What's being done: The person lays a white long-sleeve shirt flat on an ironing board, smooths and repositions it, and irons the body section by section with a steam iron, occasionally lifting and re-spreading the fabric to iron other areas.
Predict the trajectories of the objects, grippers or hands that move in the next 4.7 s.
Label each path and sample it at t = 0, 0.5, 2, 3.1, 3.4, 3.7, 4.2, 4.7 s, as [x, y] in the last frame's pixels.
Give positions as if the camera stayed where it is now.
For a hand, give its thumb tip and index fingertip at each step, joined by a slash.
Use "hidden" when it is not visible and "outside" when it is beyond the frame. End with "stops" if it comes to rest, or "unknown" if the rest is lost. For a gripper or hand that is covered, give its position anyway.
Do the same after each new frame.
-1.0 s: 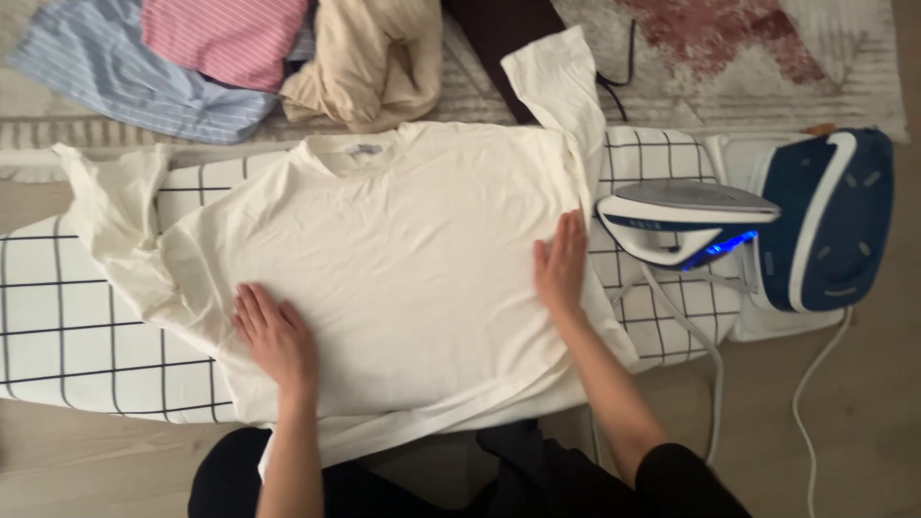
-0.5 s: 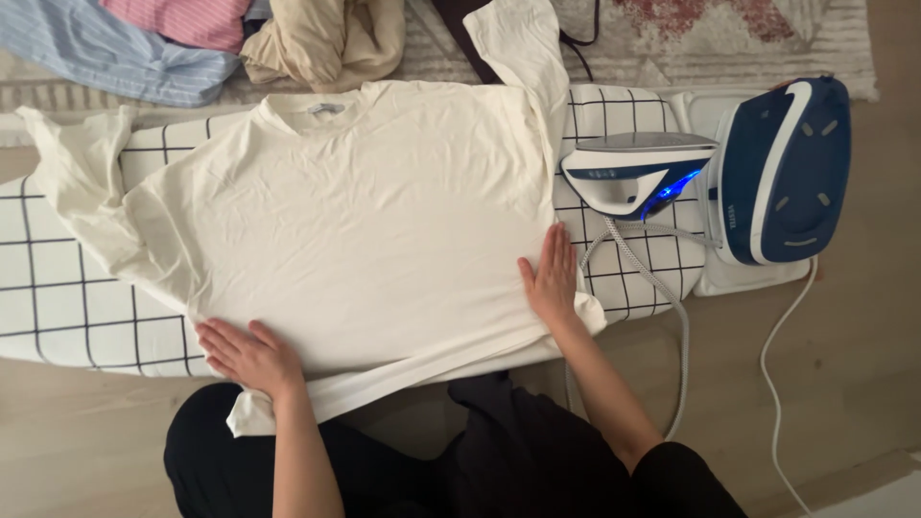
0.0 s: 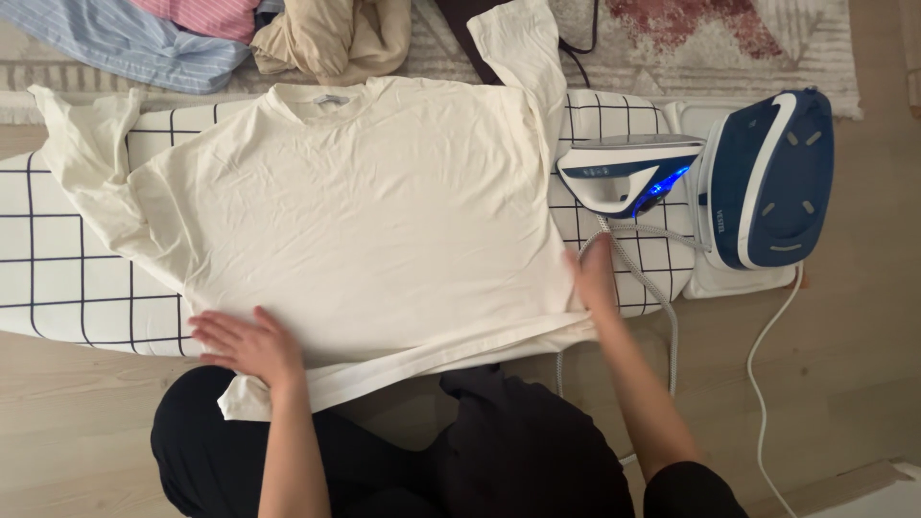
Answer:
blue and white steam iron: [627, 177] [648, 122] [504, 234] [468, 220] [460, 245] [431, 237] [391, 201] [362, 198]
left hand: [256, 305]/[200, 315] [519, 337]/[534, 315] [525, 349]/[547, 336] [534, 368]/[553, 358] [530, 366]/[552, 355] [525, 358]/[543, 347] [279, 292]/[244, 282] [237, 298]/[231, 287]
right hand: [566, 252]/[603, 229] [656, 150]/[669, 129] [500, 256]/[528, 229] [457, 231]/[484, 208] [451, 270]/[482, 245] [420, 262]/[449, 233] [378, 220]/[410, 193] [336, 211]/[374, 192]

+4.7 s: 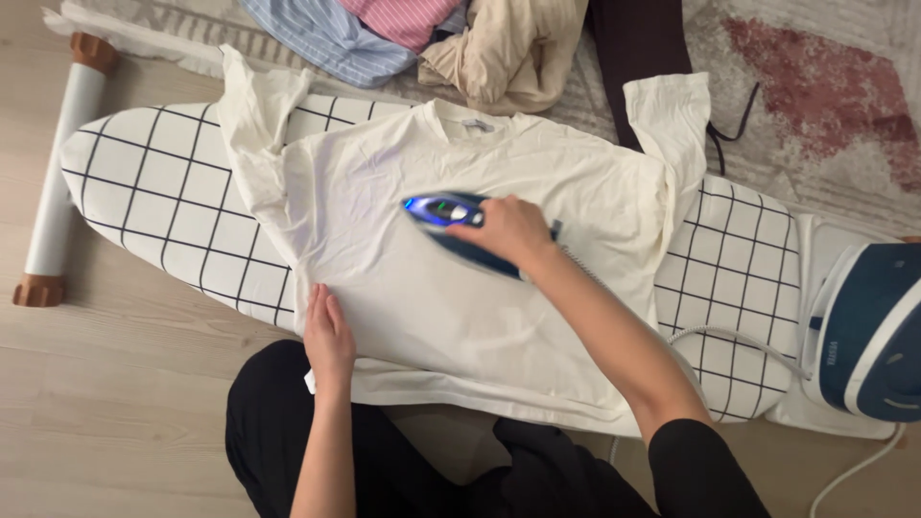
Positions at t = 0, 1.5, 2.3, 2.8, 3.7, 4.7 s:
blue and white steam iron: [475, 232] [542, 208] [511, 214] [511, 215] [551, 196] [454, 171]
left hand: [328, 295]/[322, 282] [316, 178]/[316, 157] [359, 173]/[369, 143] [421, 117]/[410, 120] [415, 222]/[403, 184] [299, 146]/[292, 147]
right hand: [449, 239]/[483, 227] [541, 178]/[567, 192] [505, 190]/[532, 199] [509, 190]/[532, 198] [546, 163]/[574, 176] [438, 138]/[467, 149]

